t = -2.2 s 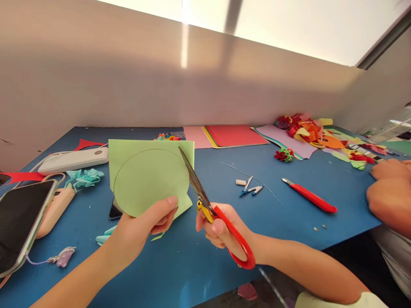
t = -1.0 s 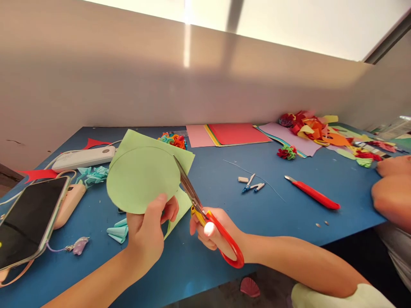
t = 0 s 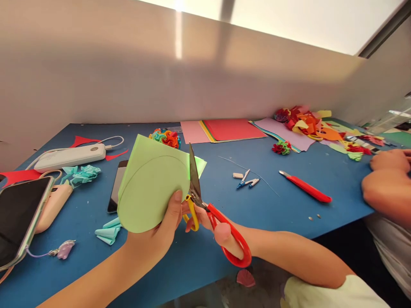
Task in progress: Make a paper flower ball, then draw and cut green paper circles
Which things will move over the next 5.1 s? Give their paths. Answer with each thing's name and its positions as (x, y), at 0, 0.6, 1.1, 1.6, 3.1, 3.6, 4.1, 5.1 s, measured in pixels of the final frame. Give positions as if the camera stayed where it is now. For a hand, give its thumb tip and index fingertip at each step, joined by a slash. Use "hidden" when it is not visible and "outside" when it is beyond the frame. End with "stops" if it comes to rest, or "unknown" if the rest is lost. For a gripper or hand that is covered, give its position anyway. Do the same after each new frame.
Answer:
red and yellow scissors: (199, 201) (200, 200) (200, 200) (201, 200) (201, 195) (203, 194) stops
folded green paper sheet: (158, 178) (162, 177) (161, 176) (162, 174) (162, 163) (171, 163) (172, 163) (175, 162)
left hand: (183, 191)/(176, 230) (183, 192)/(176, 229) (183, 190)/(175, 230) (183, 190)/(174, 230) (181, 182)/(166, 213) (188, 191)/(175, 215) (188, 192)/(173, 219) (185, 191)/(159, 219)
right hand: (224, 229)/(172, 222) (224, 211)/(188, 225) (223, 211)/(192, 226) (225, 209)/(194, 229) (222, 215)/(187, 219) (226, 209)/(186, 216) (237, 206)/(190, 216) (221, 210)/(200, 221)

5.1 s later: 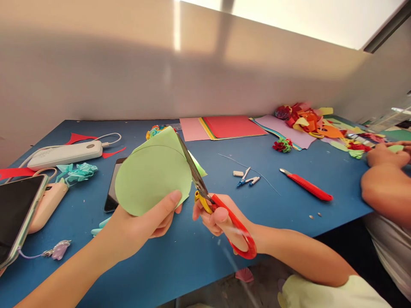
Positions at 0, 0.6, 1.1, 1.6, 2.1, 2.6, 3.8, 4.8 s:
red and yellow scissors: (205, 194) (200, 199) (200, 197) (201, 196) (202, 196) (202, 196) (201, 195) (197, 199)
folded green paper sheet: (172, 160) (173, 163) (181, 154) (182, 154) (183, 154) (184, 155) (173, 185) (193, 165)
green paper circle: hidden hidden hidden hidden hidden hidden (147, 168) (152, 186)
left hand: (184, 191)/(155, 221) (176, 182)/(170, 213) (183, 189)/(166, 223) (183, 188)/(168, 225) (182, 189)/(167, 228) (180, 186)/(163, 224) (170, 181)/(158, 195) (182, 188)/(174, 219)
right hand: (221, 212)/(199, 221) (203, 220)/(193, 223) unknown

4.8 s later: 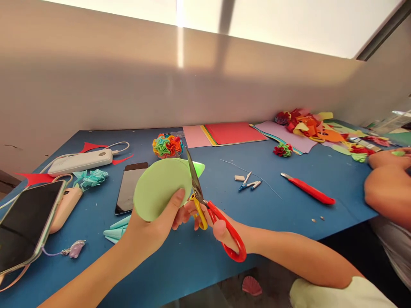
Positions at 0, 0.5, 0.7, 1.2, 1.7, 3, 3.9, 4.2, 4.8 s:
folded green paper sheet: (197, 169) (201, 170) (201, 171) (201, 171) (200, 171) (204, 185) stops
left hand: (188, 189)/(181, 217) (190, 191)/(183, 222) (190, 192)/(184, 226) (190, 192)/(186, 219) (190, 191)/(186, 213) (191, 195)/(183, 222) (193, 196)/(184, 224) (194, 196)/(186, 223) (192, 196)/(183, 220)
right hand: (223, 226)/(183, 215) (227, 227)/(184, 216) (231, 215)/(187, 224) (227, 208)/(191, 222) (222, 210)/(200, 226) (226, 235)/(186, 218) unknown

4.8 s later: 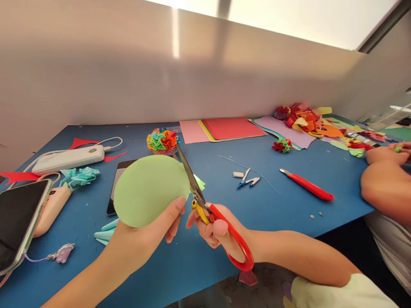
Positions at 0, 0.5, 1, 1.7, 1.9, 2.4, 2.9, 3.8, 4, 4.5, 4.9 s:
red and yellow scissors: (201, 202) (202, 202) (202, 202) (210, 166) (210, 166) (205, 176) stops
folded green paper sheet: (200, 184) (193, 183) (189, 183) (193, 160) (145, 172) (163, 175) (162, 178) (147, 185) (142, 188) (145, 190) (154, 189)
green paper circle: (151, 190) (146, 187) (142, 183) (155, 182) (172, 193) (190, 211) (189, 211) (221, 147) (221, 160) stops
left hand: (187, 197)/(177, 223) (180, 198)/(167, 219) (174, 200)/(163, 212) (178, 198)/(171, 209) (176, 202)/(166, 217) (165, 213)/(155, 226) (173, 210)/(163, 225) unknown
right hand: (222, 224)/(192, 230) (215, 222)/(192, 227) (210, 221)/(196, 229) (205, 176)/(209, 187) (203, 177)/(211, 180) (210, 177)/(210, 171) (211, 201)/(200, 203) (233, 149)/(226, 148) (228, 163)/(224, 162) (215, 186)/(216, 182) (218, 189)/(219, 183)

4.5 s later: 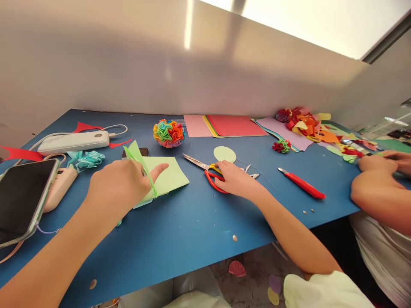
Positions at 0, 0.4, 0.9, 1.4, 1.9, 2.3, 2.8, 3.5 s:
red and yellow scissors: (208, 168) (210, 170) (225, 151) (227, 153) (226, 154) (230, 155) (232, 156) (207, 162)
folded green paper sheet: (154, 175) (163, 174) (176, 173) (185, 170) (180, 171) (179, 169) (189, 163) (155, 163)
right hand: (218, 178)/(218, 175) (220, 181)/(221, 175) (228, 152)/(214, 159) (215, 164)/(216, 165) (220, 160)/(221, 168) (215, 164)/(216, 167) (214, 163)/(217, 165) (185, 172)/(189, 175)

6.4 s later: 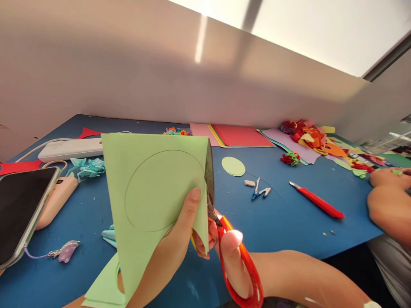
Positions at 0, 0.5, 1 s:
left hand: (200, 194)/(211, 228) (194, 190)/(178, 189) (193, 189)/(175, 180)

